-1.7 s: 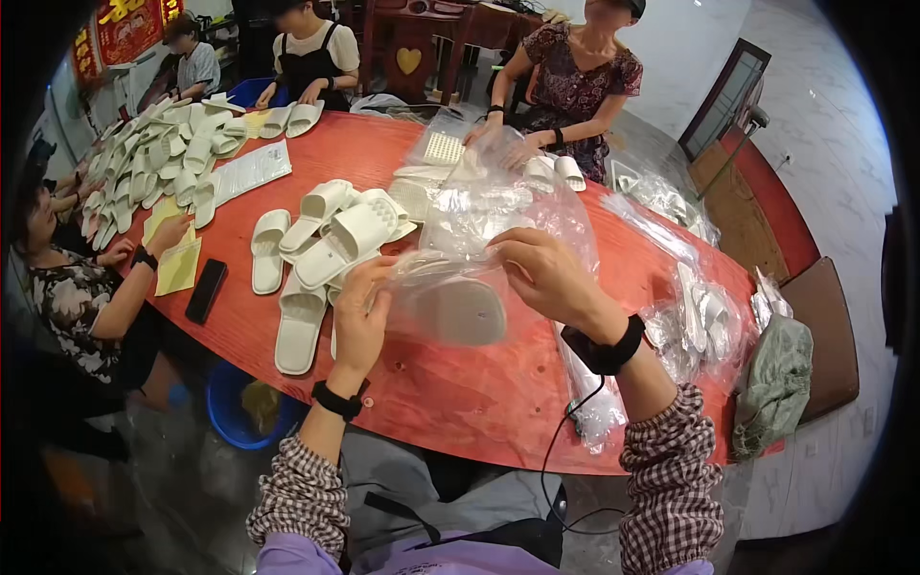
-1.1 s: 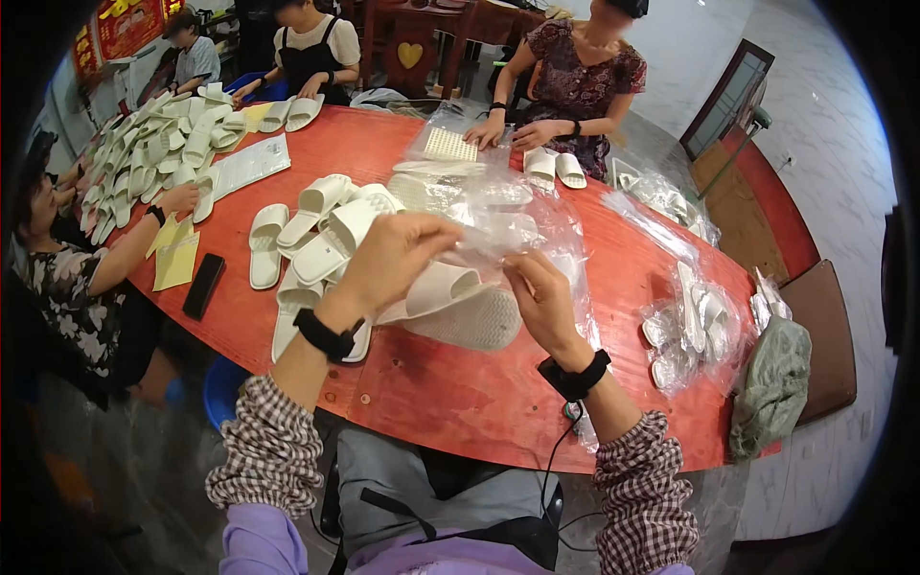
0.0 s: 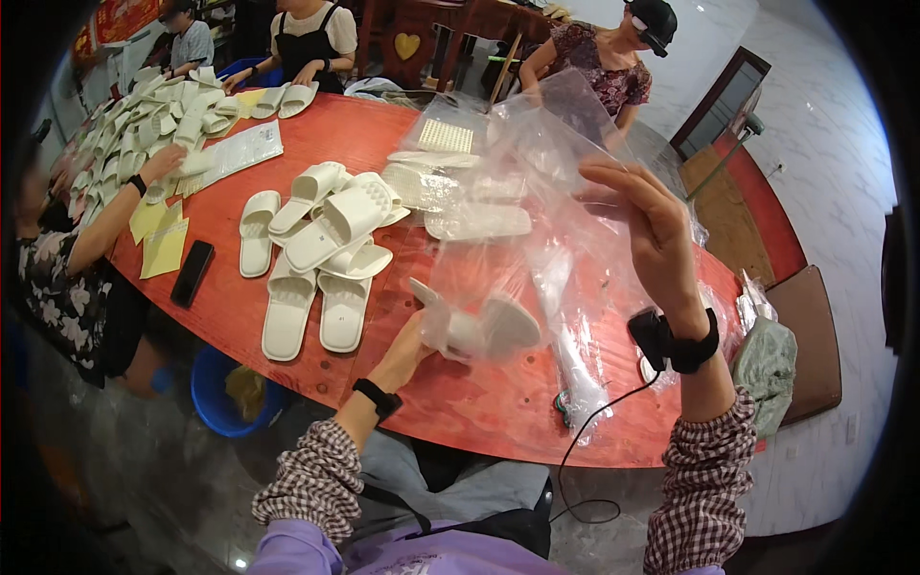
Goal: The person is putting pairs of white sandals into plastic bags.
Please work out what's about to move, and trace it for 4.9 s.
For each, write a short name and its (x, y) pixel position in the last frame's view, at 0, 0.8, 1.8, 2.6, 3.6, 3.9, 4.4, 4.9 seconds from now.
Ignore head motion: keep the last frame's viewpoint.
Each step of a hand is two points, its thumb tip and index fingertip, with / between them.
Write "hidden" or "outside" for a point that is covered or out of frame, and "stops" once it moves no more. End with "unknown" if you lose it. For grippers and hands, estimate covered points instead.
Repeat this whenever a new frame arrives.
clear plastic bag: (539, 208) (687, 309) (462, 349) (478, 363) (459, 354) (462, 364) (463, 364) (476, 370)
pair of white sandals: (474, 323) (457, 286) (332, 196) stops
left hand: (434, 315)/(447, 312) (452, 276)/(466, 267) (373, 313)/(428, 324) (430, 360)/(429, 344) (399, 402)/(396, 404) (415, 422)/(422, 430) (461, 395)/(467, 362) (441, 402)/(445, 357)
right hand: (625, 213)/(589, 173) (759, 335)/(758, 306) (481, 483)/(445, 478) (474, 467)/(448, 453) (485, 423)/(480, 397) (467, 418)/(468, 368) (459, 419)/(461, 370) (646, 258)/(652, 244)

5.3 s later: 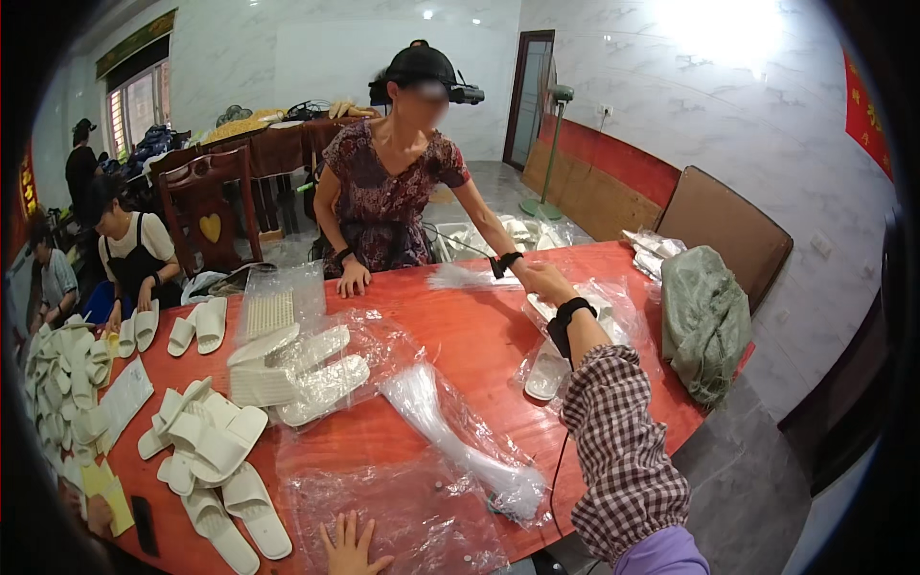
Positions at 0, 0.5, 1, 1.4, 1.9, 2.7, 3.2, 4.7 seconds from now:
clear plastic bag: hidden (504, 347) (488, 347) (499, 326) (386, 532) (395, 524) stops
pair of white sandals: hidden (497, 345) (478, 345) (498, 330) (388, 531) (408, 522) (413, 504) (410, 512)
left hand: (389, 560)/(369, 521) (392, 557)/(367, 519) (393, 562)/(367, 526) (396, 550)/(372, 512) (392, 542)/(381, 518) outside/(364, 549) (371, 568)/(335, 538) (369, 522)/(358, 505)
right hand: (518, 266)/(520, 270) (559, 372)/(565, 374) (467, 376)/(487, 341) (508, 333)/(515, 295) (432, 500)/(405, 507) (478, 503)/(467, 491) (469, 483)/(454, 467) (454, 505)/(448, 473)

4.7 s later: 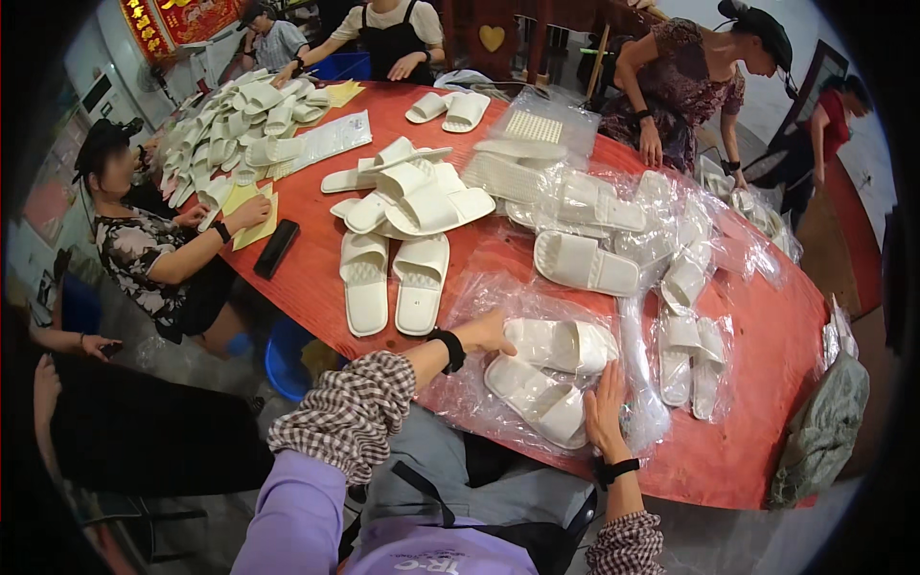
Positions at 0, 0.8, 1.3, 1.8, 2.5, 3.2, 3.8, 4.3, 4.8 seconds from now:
pair of white sandals: (549, 374) (528, 388) (397, 329) (356, 143) (360, 160) stops
clear plastic bag: hidden hidden hidden hidden (681, 293) (674, 286) (701, 286) (543, 357) (536, 366)
pair of white sandals: hidden hidden hidden hidden (679, 292) (670, 286) (696, 286) (546, 351) (551, 375)
left hand: (514, 356)/(513, 336) (496, 407)/(513, 347) (359, 315)/(367, 307) (330, 186)/(308, 184) (486, 405)/(503, 354) (515, 403)/(530, 363) (515, 407)/(535, 360) (521, 370)/(529, 336) (490, 341)/(502, 331)
right hand: (587, 395)/(607, 365) (584, 395)/(606, 366) (570, 402)/(601, 367) (569, 404)/(603, 369) (563, 403)/(599, 368) (675, 264)/(697, 276) (732, 282)/(730, 275) (633, 381)/(600, 337) (610, 373)/(585, 367)

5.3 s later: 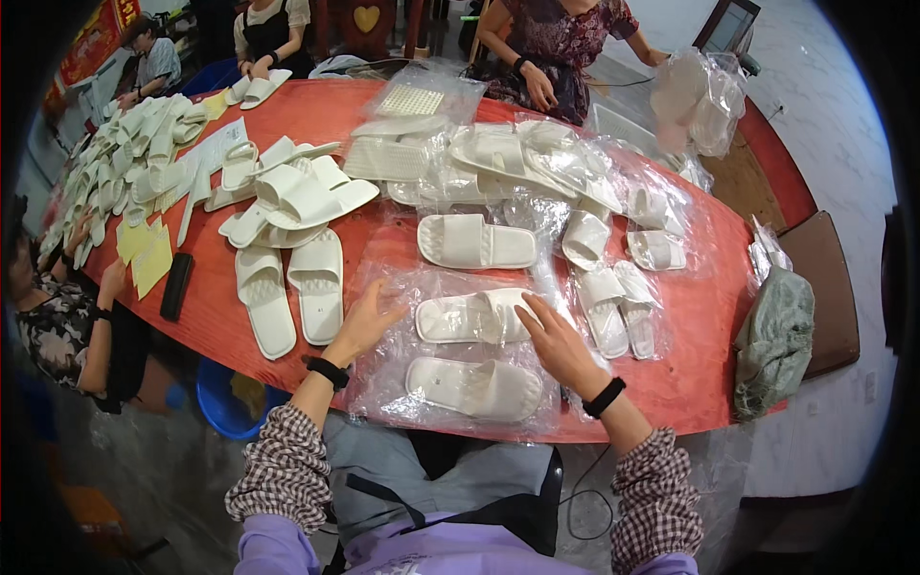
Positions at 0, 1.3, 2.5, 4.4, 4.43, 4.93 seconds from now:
clear plastic bag: (457, 352) (442, 348) (417, 328) stops
pair of white sandals: (477, 352) (466, 353) (229, 206) stops
left hand: (399, 304)/(393, 287) (423, 377)/(432, 327) (458, 380)/(464, 328) (457, 310)/(453, 289) (457, 307)/(452, 287) (444, 326)/(431, 287)
right hand: (529, 347)/(520, 303) (512, 371)/(526, 330) (493, 383)/(511, 337) (445, 220)/(453, 210) (442, 220)/(449, 209) (389, 212)/(378, 192)

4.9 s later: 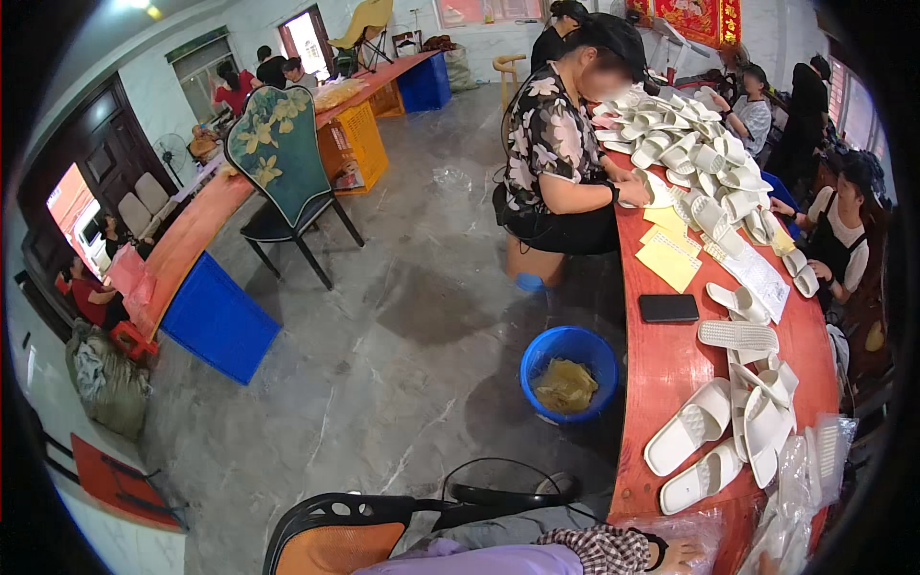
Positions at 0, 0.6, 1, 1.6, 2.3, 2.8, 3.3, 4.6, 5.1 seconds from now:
pair of white sandals: hidden outside outside outside outside outside (629, 574) (765, 309) (765, 309)
left hand: (666, 574)/(697, 553) (647, 569)/(681, 554) (654, 557)/(678, 551) (689, 515)/(690, 519) (690, 506)/(695, 497) (646, 546)/(669, 539) (683, 553)/(674, 547) outside outside

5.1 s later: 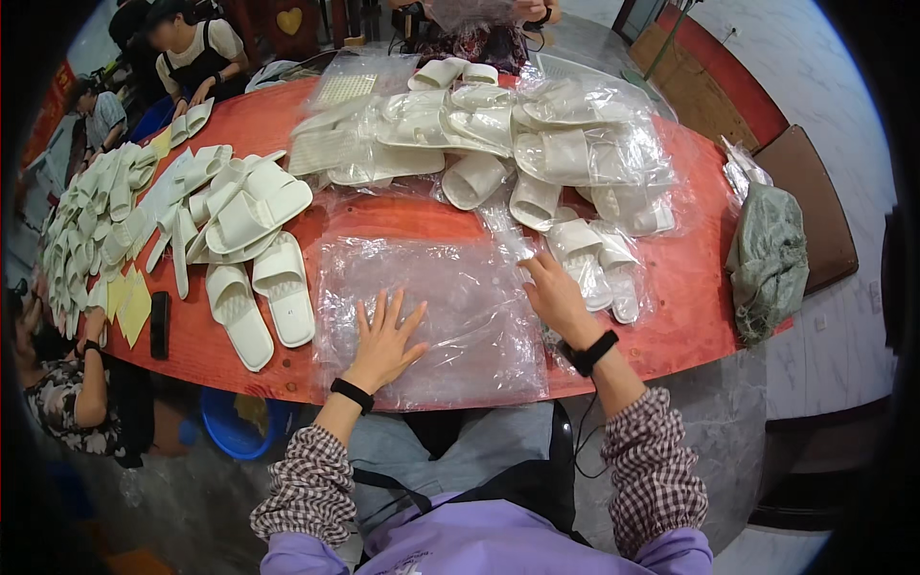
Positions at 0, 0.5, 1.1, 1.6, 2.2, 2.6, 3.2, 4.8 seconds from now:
clear plastic bag: (598, 266) (598, 266) (598, 266) (598, 266) (598, 266) (597, 264) (669, 267) (433, 314)
pair of white sandals: (597, 266) (597, 266) (597, 266) (597, 266) (597, 266) (594, 264) (651, 279) (443, 319)
left hand: (424, 349)/(421, 306) (426, 350)/(424, 307) (428, 355)/(427, 308) (407, 348)/(395, 298) (419, 360)/(418, 315) (422, 361)/(422, 314) (434, 327)/(438, 272) (402, 290)/(407, 264)
right hand: (517, 295)/(519, 269) (517, 266)/(524, 253) (504, 275)/(511, 249) (500, 375)/(480, 303) (573, 295)/(553, 258) (630, 260)/(629, 260) (744, 147)/(738, 158) (449, 351)/(499, 314)

